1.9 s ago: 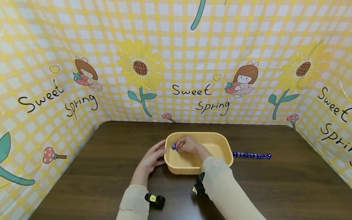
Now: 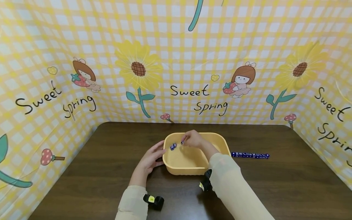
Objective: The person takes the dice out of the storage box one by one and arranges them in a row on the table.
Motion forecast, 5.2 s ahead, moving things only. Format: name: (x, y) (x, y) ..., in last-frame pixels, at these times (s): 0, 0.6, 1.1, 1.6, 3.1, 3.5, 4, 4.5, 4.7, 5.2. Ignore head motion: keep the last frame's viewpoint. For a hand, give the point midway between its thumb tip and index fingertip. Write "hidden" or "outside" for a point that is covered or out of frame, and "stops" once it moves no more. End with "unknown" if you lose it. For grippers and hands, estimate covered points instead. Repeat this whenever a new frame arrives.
blue die with white pips: (182, 142) (196, 131) (214, 126) (236, 128) (271, 155) stops
right hand: (176, 143) (189, 131) (207, 126) (228, 128) (265, 155) (265, 155) (263, 154) (261, 155) (262, 155) (265, 154)

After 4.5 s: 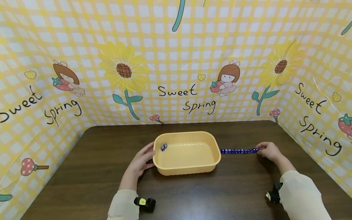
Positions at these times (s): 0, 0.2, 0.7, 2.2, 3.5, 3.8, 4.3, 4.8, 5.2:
right hand: (249, 150) (250, 151) (252, 149) (230, 118) (179, 123) (170, 129) (161, 139) (158, 144) (156, 145)

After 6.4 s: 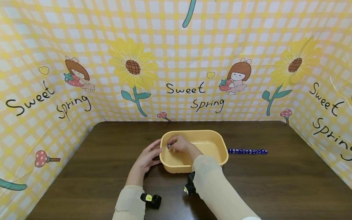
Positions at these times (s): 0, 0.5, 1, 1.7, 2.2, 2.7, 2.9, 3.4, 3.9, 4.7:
blue die with white pips: (171, 145) (170, 146) (170, 147) (170, 147) (170, 143) (177, 140) (181, 138) (201, 133) (223, 132) (261, 144)
right hand: (163, 146) (164, 147) (164, 148) (164, 148) (165, 145) (172, 139) (175, 138) (194, 133) (216, 132) (253, 142)

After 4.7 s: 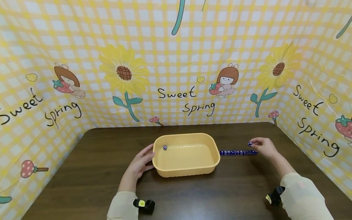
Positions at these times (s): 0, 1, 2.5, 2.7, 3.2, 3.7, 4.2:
blue die with white pips: (250, 144) (261, 152) stops
right hand: (244, 143) (254, 152) (259, 142) (257, 137) (243, 125) (222, 120) (197, 119)

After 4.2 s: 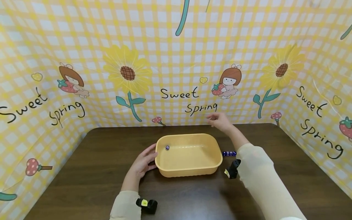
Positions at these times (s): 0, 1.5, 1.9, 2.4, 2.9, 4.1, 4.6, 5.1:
blue die with white pips: (167, 148) (167, 148) (167, 148) (167, 148) (167, 149) (168, 152) (168, 149) (175, 138)
right hand: (200, 120) (167, 141) (163, 144) (160, 146) (161, 149) (162, 155) (163, 151) (169, 139)

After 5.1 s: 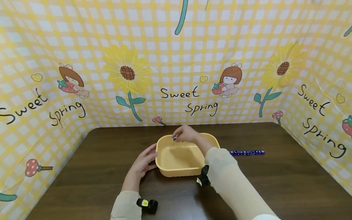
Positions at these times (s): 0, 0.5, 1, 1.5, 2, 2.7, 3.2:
blue die with white pips: (175, 138) (191, 128) (210, 122) (231, 122) (253, 131) (268, 147) hidden
right hand: (169, 139) (185, 129) (201, 123) (224, 123) (244, 131) (260, 147) unknown

